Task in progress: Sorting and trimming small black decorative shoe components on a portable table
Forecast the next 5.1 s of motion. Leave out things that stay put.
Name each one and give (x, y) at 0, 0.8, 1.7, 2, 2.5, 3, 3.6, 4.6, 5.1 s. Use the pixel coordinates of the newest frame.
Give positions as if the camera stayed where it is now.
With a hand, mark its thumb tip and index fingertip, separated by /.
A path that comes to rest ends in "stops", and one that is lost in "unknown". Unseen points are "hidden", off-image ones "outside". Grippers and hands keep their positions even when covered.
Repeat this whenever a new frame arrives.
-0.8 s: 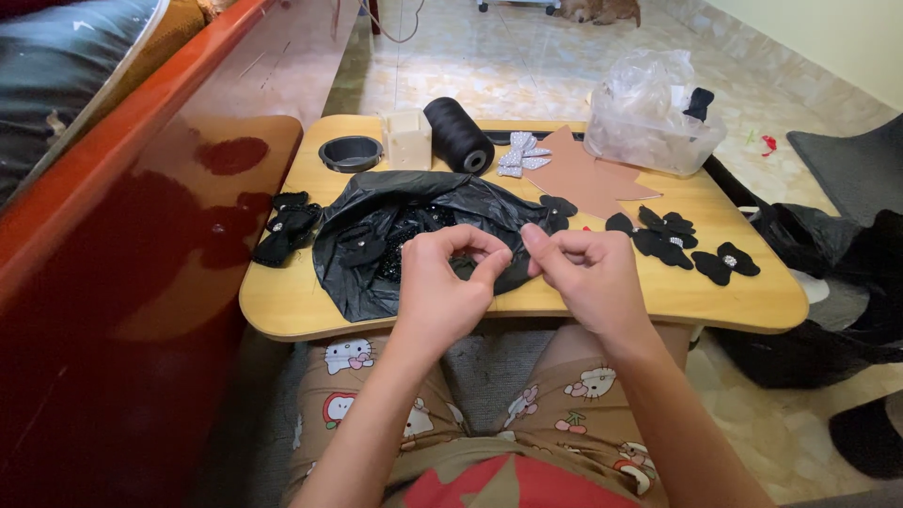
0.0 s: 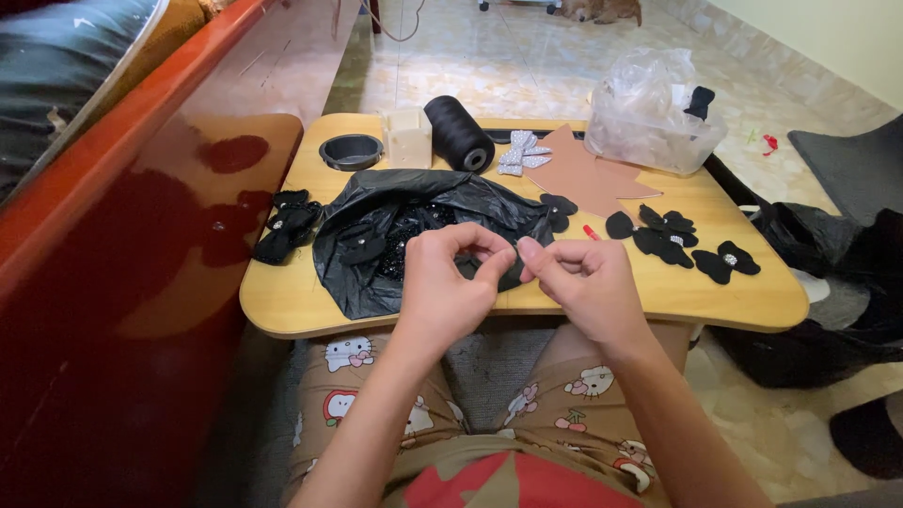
black and silver thread snips: hidden hidden hidden (596, 269) (574, 277) (594, 275) (585, 285) (611, 261) (623, 250)
sewing needle with black thread: (515, 251) (518, 251) (513, 247) (517, 248) (526, 260) (538, 260) (540, 265) (525, 251) (558, 264)
left hand: (505, 261)/(508, 256) (520, 266)/(522, 267) (503, 255)/(509, 252) (509, 251)/(515, 255) (528, 265)/(533, 269) (531, 264)/(536, 269) (537, 270)/(543, 278) (522, 258)/(522, 262) (308, 207)/(305, 209)
right hand: (522, 249)/(526, 282) (524, 236)/(529, 279) (576, 225)/(580, 277) (547, 250)/(547, 272) (531, 258)/(542, 280) (557, 242)/(560, 281) (540, 261)/(552, 293) (618, 214)/(608, 218) (561, 261)/(551, 273)

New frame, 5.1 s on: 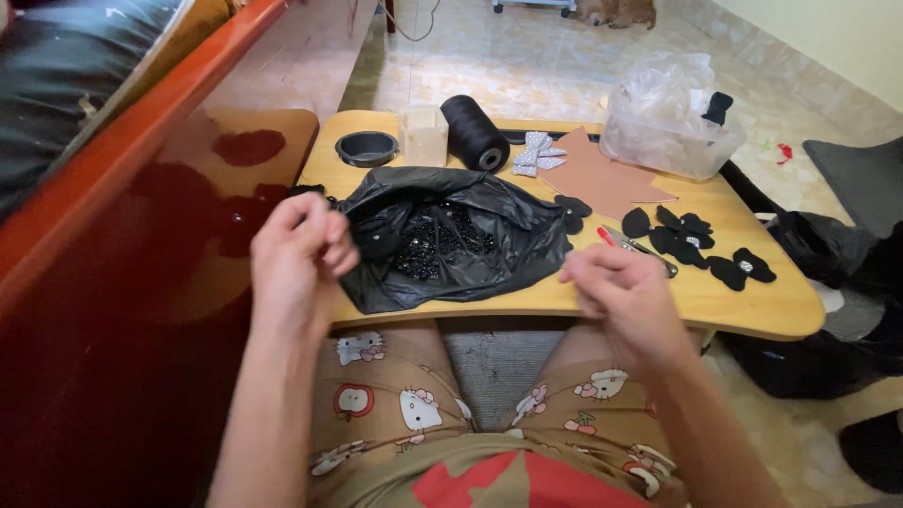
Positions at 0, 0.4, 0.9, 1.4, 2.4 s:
black fabric flower with rhinestone: (377, 241) (377, 241) (377, 241) (377, 241) (483, 263)
sewing needle with black thread: (567, 265) (631, 255) (655, 253) (632, 250) (539, 243)
left hand: (320, 203)/(317, 205) (333, 230)/(340, 231) (368, 250)/(378, 259) (351, 271)/(345, 282) (455, 259)/(459, 258)
right hand: (571, 262)/(560, 274) (638, 253)/(632, 273) (686, 210)/(660, 244) (652, 238)/(640, 249) (554, 229)/(520, 248)

